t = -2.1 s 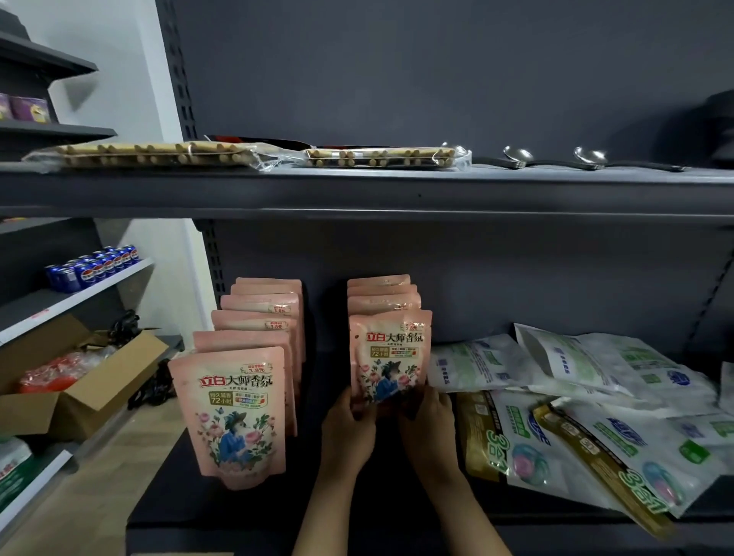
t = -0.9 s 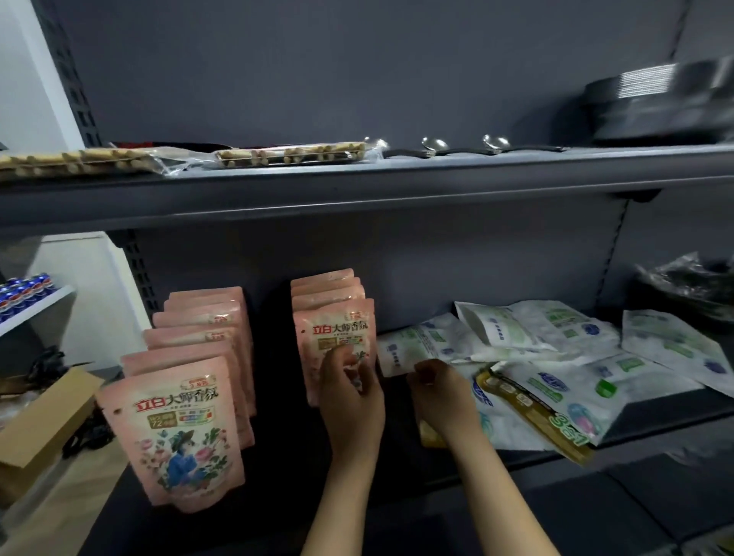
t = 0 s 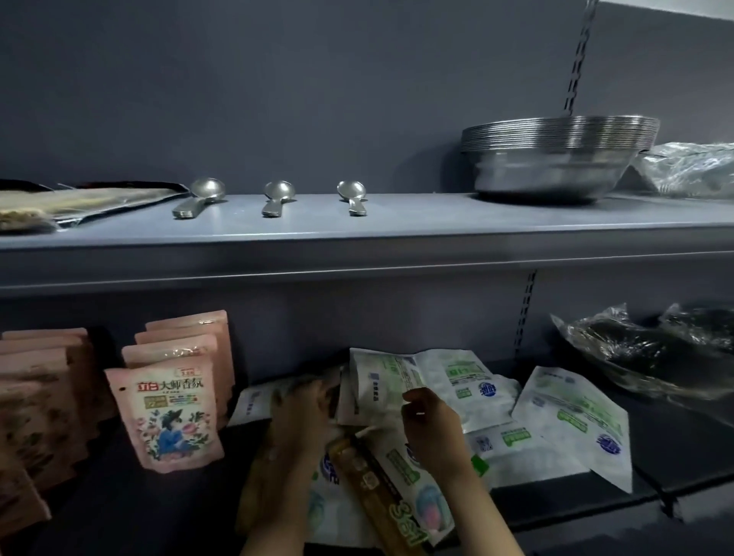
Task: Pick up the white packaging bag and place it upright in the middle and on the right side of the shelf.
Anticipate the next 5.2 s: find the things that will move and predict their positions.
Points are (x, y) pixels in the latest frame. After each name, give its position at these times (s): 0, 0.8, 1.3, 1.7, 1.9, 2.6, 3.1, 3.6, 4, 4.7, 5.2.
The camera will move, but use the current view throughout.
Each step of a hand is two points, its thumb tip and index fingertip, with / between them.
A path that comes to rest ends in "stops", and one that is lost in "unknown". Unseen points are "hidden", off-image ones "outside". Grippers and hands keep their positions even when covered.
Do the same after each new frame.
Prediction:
white laundry pod pouch: (275, 400) (325, 356) (327, 336) (323, 328) (318, 327) (319, 341) (311, 346) (311, 343) (306, 346) (300, 350) (300, 350)
white laundry pod pouch: (321, 499) (321, 499) (321, 499) (321, 499) (321, 499) (321, 499) (321, 499) (321, 499) (321, 499) (321, 499) (325, 466)
left hand: (326, 394)/(328, 376) (287, 302)/(279, 295) (306, 353)/(282, 317) (295, 349)/(266, 310) (280, 339)/(251, 300) (289, 364)/(260, 329) (296, 379)/(262, 352) (305, 386)/(284, 357) (303, 384)/(285, 357) (311, 398)/(302, 411) (299, 402)/(292, 411)
right hand: (411, 404)/(403, 390) (335, 380)/(333, 367) (328, 367)/(326, 354) (319, 346)/(328, 330) (306, 340)/(323, 328) (308, 357)/(323, 351) (320, 373)/(344, 354) (331, 361)/(337, 355) (330, 375)/(342, 360) (330, 357)/(336, 353) (358, 383)/(351, 379)

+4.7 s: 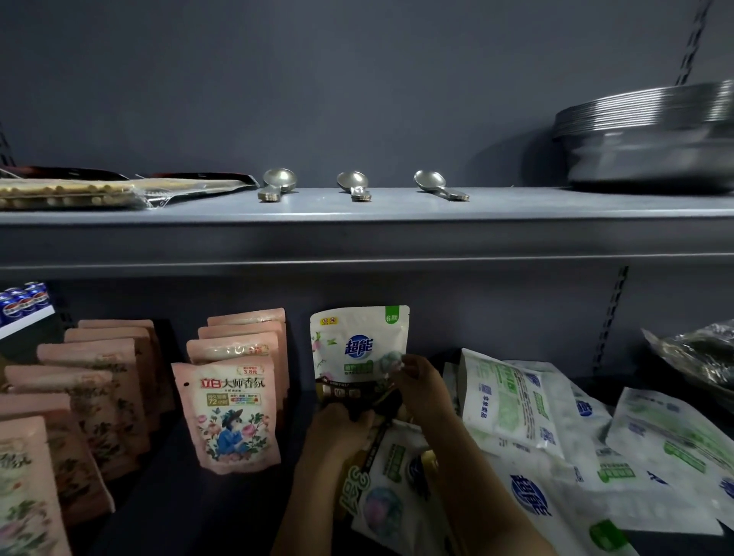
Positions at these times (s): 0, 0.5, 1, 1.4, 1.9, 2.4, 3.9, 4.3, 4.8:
white laundry pod pouch: (390, 481) (402, 498) (423, 413) (425, 389) (457, 386) (407, 382) (358, 362) (366, 367) (335, 351)
left hand: (370, 407)/(359, 419) (360, 411)/(352, 420) (342, 349)/(334, 360) (336, 365)/(332, 377) (345, 378)/(305, 366) (348, 386)/(333, 358) (347, 406)/(335, 377) (358, 428)/(358, 408) (419, 429)/(397, 417)
right hand: (390, 363)/(395, 360) (425, 394)/(417, 390) (439, 405)/(424, 411) (425, 394)/(429, 374) (421, 407)/(433, 370) (402, 397)/(425, 366) (391, 372)/(406, 371) (442, 397)/(440, 381) (454, 425)/(450, 400)

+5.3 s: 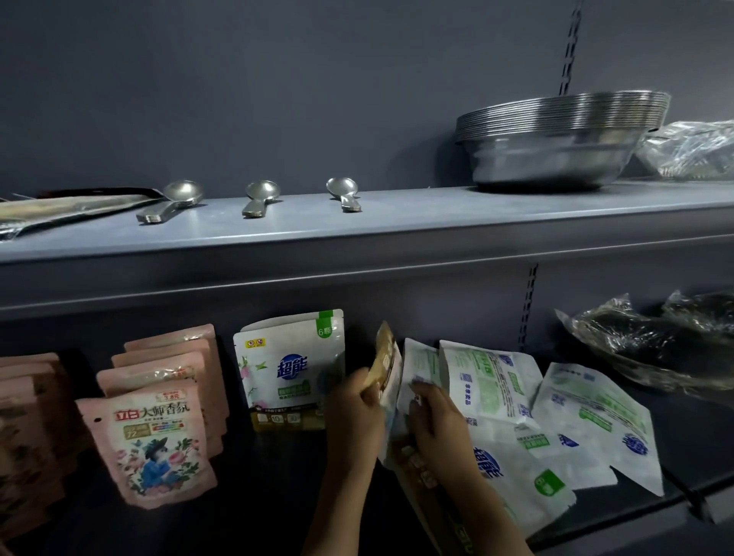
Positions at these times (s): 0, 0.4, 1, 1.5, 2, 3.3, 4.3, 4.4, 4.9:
white laundry pod pouch: (387, 378) (377, 360) (352, 349) (345, 381) (297, 398) (274, 399) (302, 403) stops
left hand: (373, 380)/(375, 366) (316, 333)/(321, 308) (312, 378)/(306, 362) (300, 397)/(271, 380) (271, 415)/(264, 380) (274, 421)/(246, 403) (384, 378)/(373, 356) (412, 383)/(401, 364) (463, 390)/(433, 382)
right hand: (416, 401)/(409, 385) (414, 390)/(411, 380) (332, 404)/(333, 362) (356, 409)/(351, 380) (328, 401)/(350, 393) (316, 428)/(347, 390) (436, 414)/(431, 387) (467, 420)/(460, 390) (524, 428)/(524, 412)

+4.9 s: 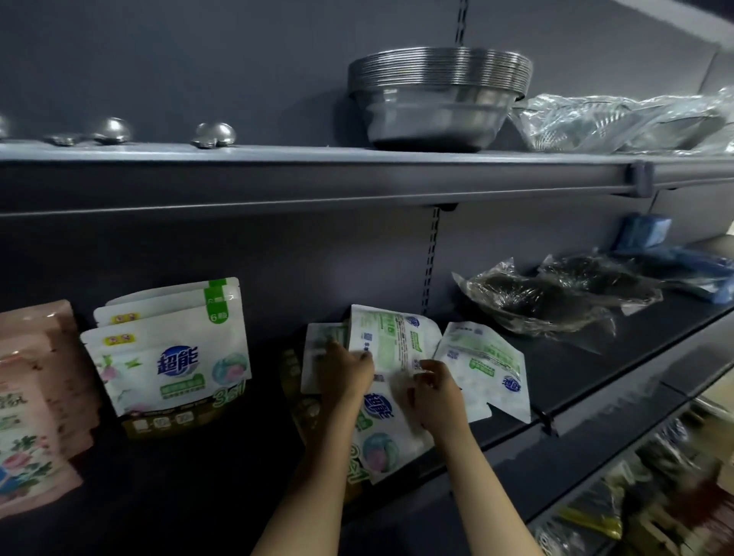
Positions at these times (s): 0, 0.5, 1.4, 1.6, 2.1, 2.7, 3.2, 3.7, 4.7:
white laundry pod pouch: (390, 339) (381, 322) (316, 363) (267, 362) (183, 403) (179, 394) (163, 345) stops
white laundry pod pouch: (323, 350) (323, 350) (323, 350) (323, 350) (323, 350) (323, 350) (323, 350) (346, 360) (342, 357)
left hand: (364, 351)/(337, 347) (355, 315)/(350, 283) (293, 400)/(278, 372) (231, 403)/(210, 374) (168, 455)/(139, 429) (155, 452)/(136, 424) (150, 412)/(118, 407) (239, 379)/(227, 368) (315, 382)/(302, 358)
right hand: (415, 379)/(417, 365) (419, 340)/(405, 352) (336, 370)/(328, 363) (290, 378)/(294, 385) (217, 427)/(248, 390) (218, 418)/(246, 386) (271, 400)/(287, 382) (362, 374)/(399, 356) (367, 340)/(375, 320)

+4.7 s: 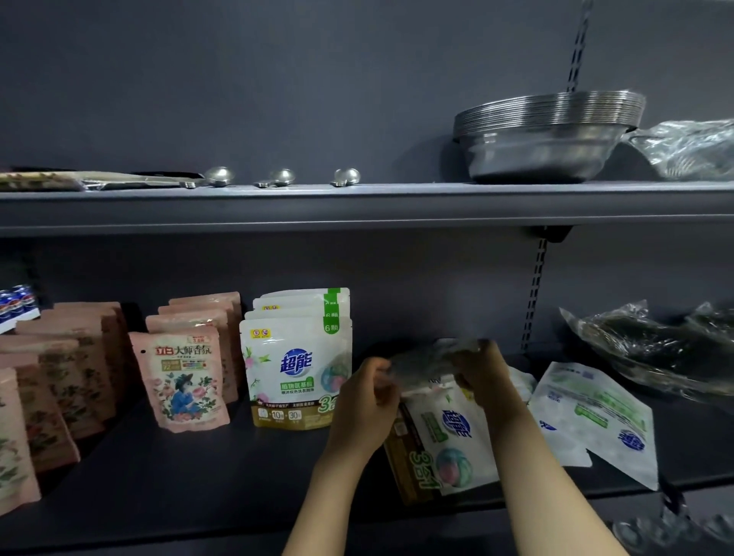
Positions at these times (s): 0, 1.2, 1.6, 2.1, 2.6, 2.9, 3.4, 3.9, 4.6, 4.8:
white laundry pod pouch: (427, 363) (359, 345) (297, 381) (295, 392) stops
left hand: (400, 380)/(392, 357) (302, 361)/(318, 354) (234, 400)/(248, 396) (240, 422)/(252, 400) (249, 423)/(259, 403) (237, 412)/(219, 393) (320, 397)/(308, 403) (434, 395)/(424, 387) (405, 382)/(379, 367) (394, 373)/(377, 360)
right hand: (455, 357)/(465, 341) (373, 396)/(395, 352) (315, 413)/(350, 389) (301, 444)/(340, 411) (301, 440)/(343, 399) (319, 430)/(373, 391) (408, 423)/(430, 399) (485, 391)/(489, 376) (463, 373)/(464, 368) (462, 377)/(460, 376)

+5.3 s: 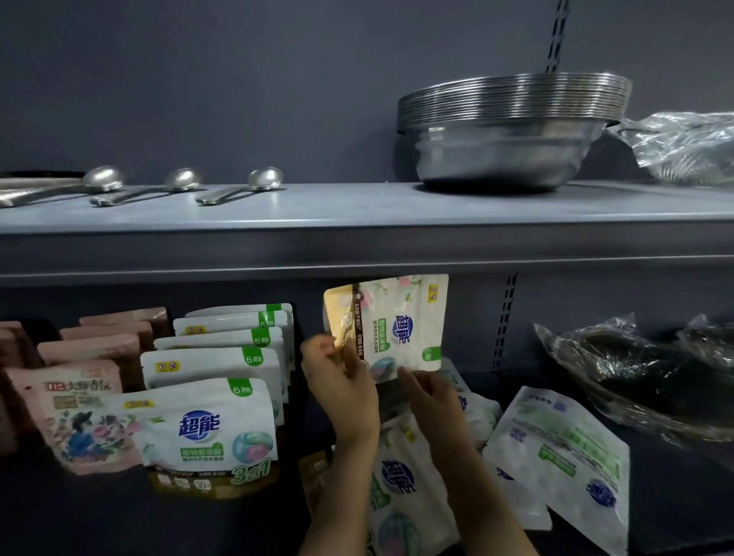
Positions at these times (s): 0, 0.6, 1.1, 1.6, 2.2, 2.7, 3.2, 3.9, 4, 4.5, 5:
white laundry pod pouch: (388, 326) (382, 334) (364, 332) (338, 340) (348, 347) (371, 338) (371, 338) (369, 347) stops
white laundry pod pouch: (461, 395) (461, 395) (461, 395) (461, 395) (461, 395) (461, 395) (461, 395) (457, 385) (461, 382) (493, 349) (443, 341)
left hand: (347, 341)/(335, 340) (363, 370)/(307, 359) (329, 361)/(311, 340) (340, 378)/(310, 354) (339, 380)/(313, 358) (360, 373)/(341, 355) (351, 370)/(346, 355) (380, 383)/(374, 369) (377, 384)/(374, 371) (429, 395)/(400, 350) (424, 364)/(422, 356)
right hand: (398, 372)/(395, 382) (386, 370)/(383, 353) (369, 364)/(369, 355) (346, 382)/(364, 371) (395, 366)/(395, 365) (419, 362)/(419, 364) (413, 348)/(416, 357) (474, 388)/(499, 358) (484, 376)/(502, 352) (526, 329)/(515, 317) (513, 320)/(486, 342)

